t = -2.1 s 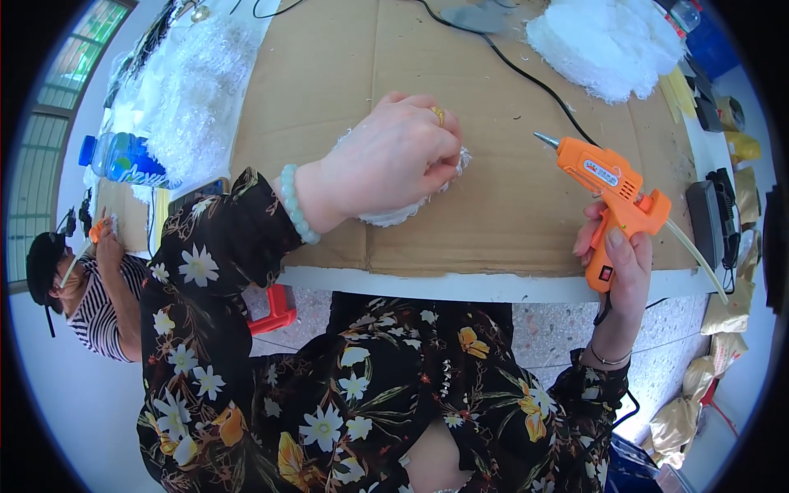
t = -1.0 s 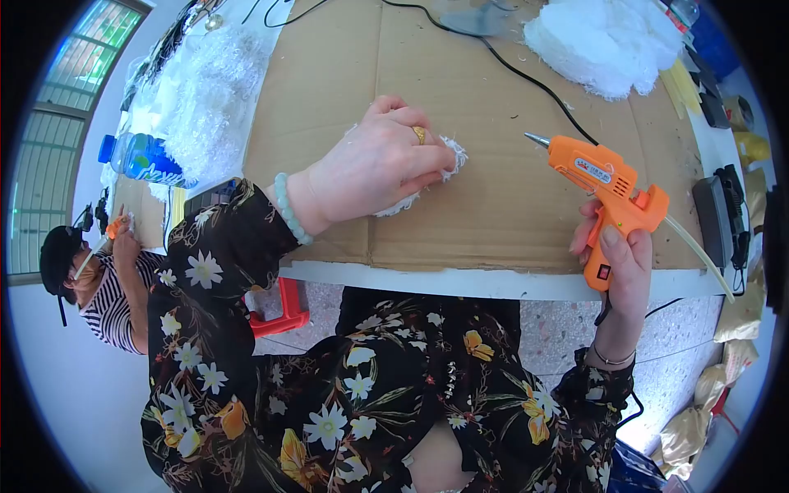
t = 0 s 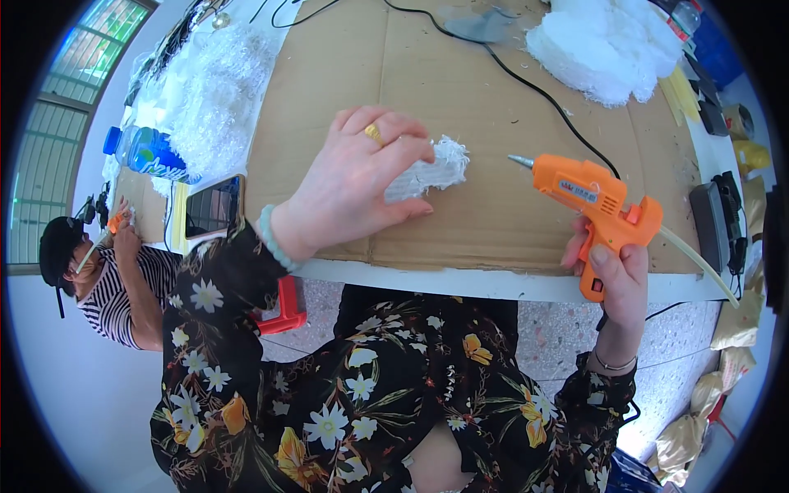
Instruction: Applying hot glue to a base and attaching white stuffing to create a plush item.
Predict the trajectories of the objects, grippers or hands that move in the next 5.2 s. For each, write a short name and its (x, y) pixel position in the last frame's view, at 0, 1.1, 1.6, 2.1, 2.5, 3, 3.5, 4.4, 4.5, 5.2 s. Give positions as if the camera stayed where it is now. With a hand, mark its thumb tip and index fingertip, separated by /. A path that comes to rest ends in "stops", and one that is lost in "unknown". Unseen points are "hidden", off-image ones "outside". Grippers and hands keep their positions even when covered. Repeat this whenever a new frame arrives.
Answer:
orange hot glue gun: (594, 201) (536, 174) (533, 187) (539, 187) (532, 187) (521, 187) (506, 186) (492, 176) (494, 176) (606, 181)
white furry fabric piece: (409, 170) (396, 166) (395, 165) (398, 164) (400, 165) (400, 168) (393, 170) (393, 169) (393, 169) (408, 171)
left hand: (420, 203)/(429, 164) (381, 211)/(386, 195) (408, 217)/(415, 200) (413, 217)/(418, 212) (409, 220)/(420, 215) (409, 220)/(426, 211) (404, 218)/(413, 210) (405, 217)/(415, 210) (404, 216)/(414, 208) (413, 175)/(415, 150)
right hand: (603, 244)/(584, 211) (557, 226)/(542, 181) (566, 242)/(541, 191) (570, 228)/(572, 215) (562, 231)/(555, 206) (547, 229)/(549, 202) (538, 229)/(528, 189) (523, 220)/(505, 183) (524, 220)/(505, 182) (619, 231)/(603, 178)

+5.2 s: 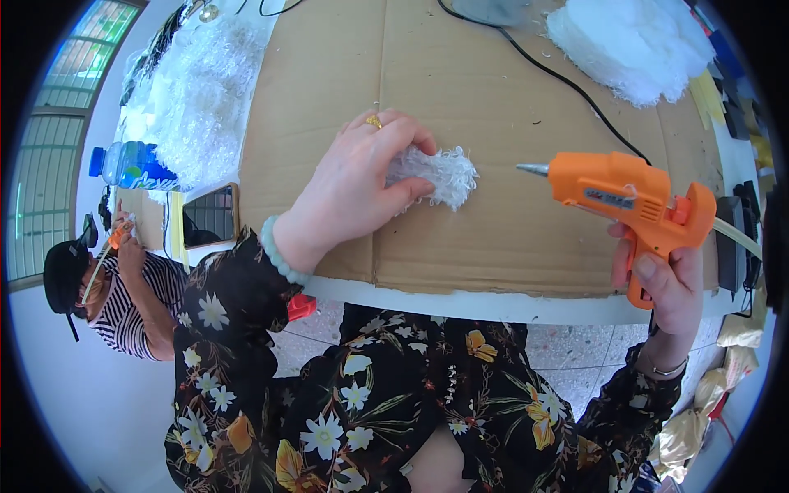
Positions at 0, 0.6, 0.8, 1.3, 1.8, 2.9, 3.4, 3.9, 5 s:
orange hot glue gun: (631, 203) (621, 198) (621, 195) (616, 191) (615, 199) (627, 182) (635, 171) (643, 169) (590, 177)
white furry fabric piece: (417, 173) (416, 159) (416, 156) (402, 147) (394, 159) (397, 124) (396, 52) (405, 154) (356, 176)
left hand: (422, 179)/(424, 153) (438, 177)/(439, 128) (433, 167)/(437, 125) (449, 164)/(444, 125) (442, 99)/(437, 90) (450, 97)/(448, 82) outside (357, 113)/(365, 100) (283, 178)/(282, 166)
right hand: (639, 263)/(629, 196) (627, 248)/(607, 205) (622, 245)/(604, 207) (623, 243)/(599, 196) (619, 249)/(597, 198) (639, 223)/(615, 191) (643, 208)/(621, 182) (652, 207)/(630, 177) (605, 235)/(579, 189)

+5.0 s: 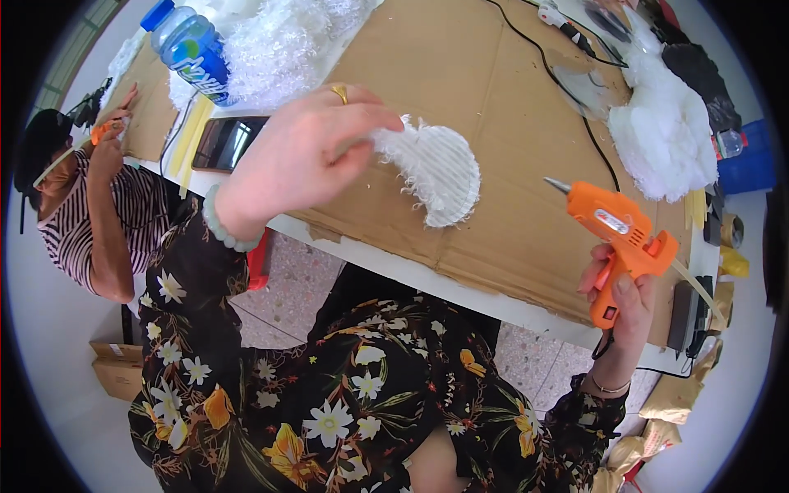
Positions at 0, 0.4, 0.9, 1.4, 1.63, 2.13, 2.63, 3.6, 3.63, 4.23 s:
orange hot glue gun: (620, 233) (564, 224) (551, 259) (533, 258) (538, 260) (552, 256) (555, 236) (545, 249) (545, 253) (539, 263)
left hand: (374, 135)/(376, 123) (299, 171)/(313, 154) (400, 242)/(424, 215) (432, 250)/(447, 214) stops
right hand: (626, 273)/(604, 239) (570, 274)/(558, 230) (554, 309)/(547, 262) (539, 300)/(538, 271) (542, 308)/(538, 269) (557, 305)/(554, 275) (560, 283)/(557, 256) (547, 298)/(559, 276) (546, 301)/(558, 278) (542, 312)/(554, 291)

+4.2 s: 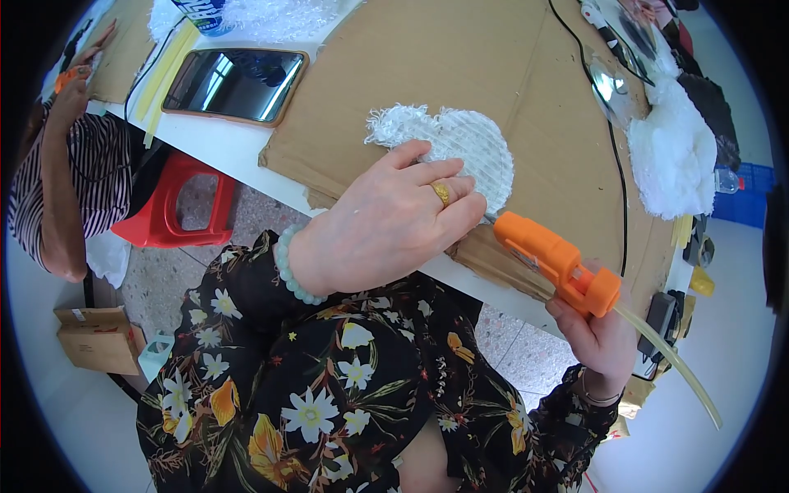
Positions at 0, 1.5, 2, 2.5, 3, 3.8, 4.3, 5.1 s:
orange hot glue gun: (555, 260) (609, 261) (612, 254) (604, 251) (598, 246) (590, 245) (577, 244) (553, 235)
white furry fabric piece: (456, 150) (454, 145) (457, 150) (456, 146) (449, 134) (442, 139) stops
left hand: (448, 230)/(468, 203) (455, 186)/(468, 184) (459, 196)/(470, 165) (462, 183)/(465, 153) (453, 183)/(453, 178) (436, 219)/(466, 202) (437, 258)/(454, 189) (447, 277)/(456, 209)
right hand: (552, 309)/(566, 290) (593, 300)/(596, 258) (599, 289)/(602, 250) (594, 285)/(593, 244) (583, 281)/(584, 242) (572, 288)/(577, 246) (560, 294)/(565, 250) (550, 281)/(553, 265)

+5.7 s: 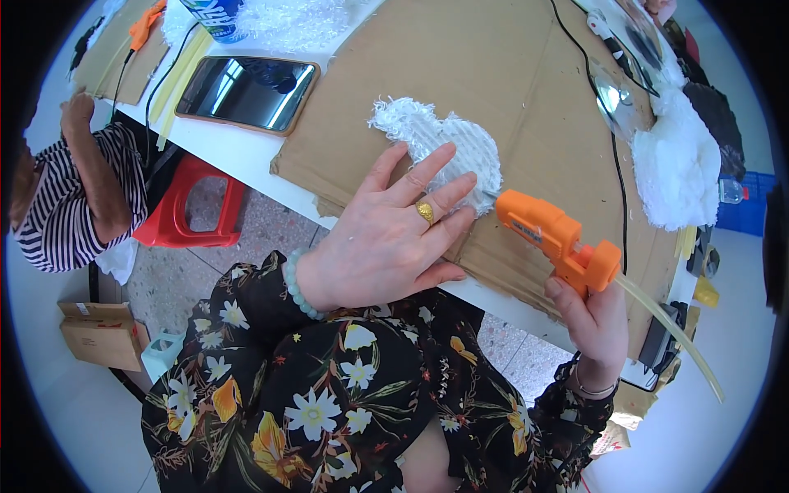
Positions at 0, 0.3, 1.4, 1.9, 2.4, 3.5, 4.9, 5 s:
orange hot glue gun: (557, 238) (562, 227) (558, 241) (569, 213) (569, 219) (585, 206) stops
white furry fabric piece: (446, 149) (446, 149) (446, 149) (446, 149) (446, 149) (446, 149) (424, 143) (425, 143)
right hand: (554, 287)/(556, 266) (557, 277)/(560, 247) (562, 293)/(561, 254) (570, 265)/(570, 237) (569, 265)/(572, 253) (580, 255)/(586, 236) (576, 245)/(566, 221) (578, 245)/(566, 220)

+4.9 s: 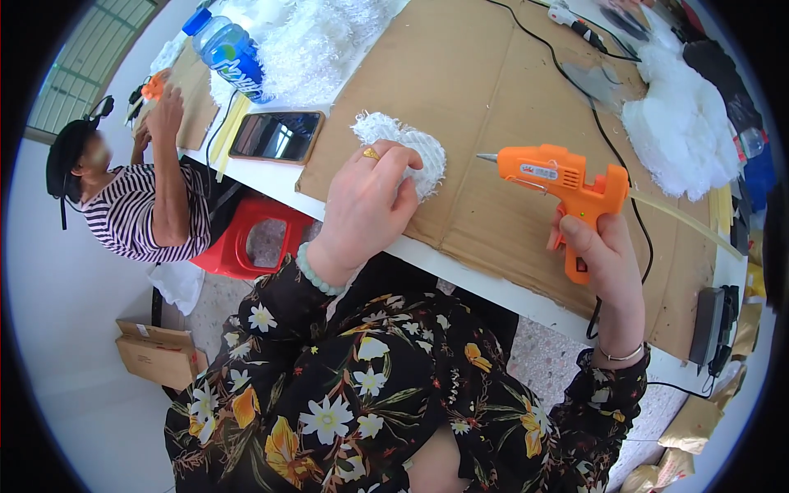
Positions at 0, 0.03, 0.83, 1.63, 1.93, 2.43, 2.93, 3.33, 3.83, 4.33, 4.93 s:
orange hot glue gun: (562, 184) (564, 183) (565, 175) (568, 174) (565, 174) (566, 176) (571, 185) (586, 175) (572, 183) (519, 209) (521, 210)
white furry fabric piece: (404, 155) (404, 155) (399, 147) (399, 152) (401, 145) (406, 129) (426, 120) (433, 116) (417, 155) (406, 181) (413, 184)
left hand: (414, 183)/(413, 170) (416, 183)/(414, 169) (415, 171)/(416, 161) (402, 206)/(407, 196) (387, 198)/(398, 186) (368, 186)/(386, 168) (381, 148)/(397, 134) (435, 166)/(441, 140) (397, 208)/(396, 200) (397, 243)/(392, 230) (404, 244)/(399, 195)
right hand: (565, 220)/(558, 204) (566, 220)/(559, 203) (573, 209)/(555, 200) (575, 207)/(558, 197) (571, 208)/(555, 197) (572, 210)/(557, 198) (577, 220)/(561, 205) (596, 213)/(579, 193) (581, 223)/(567, 200) (531, 257)/(529, 231) (532, 258)/(531, 230)

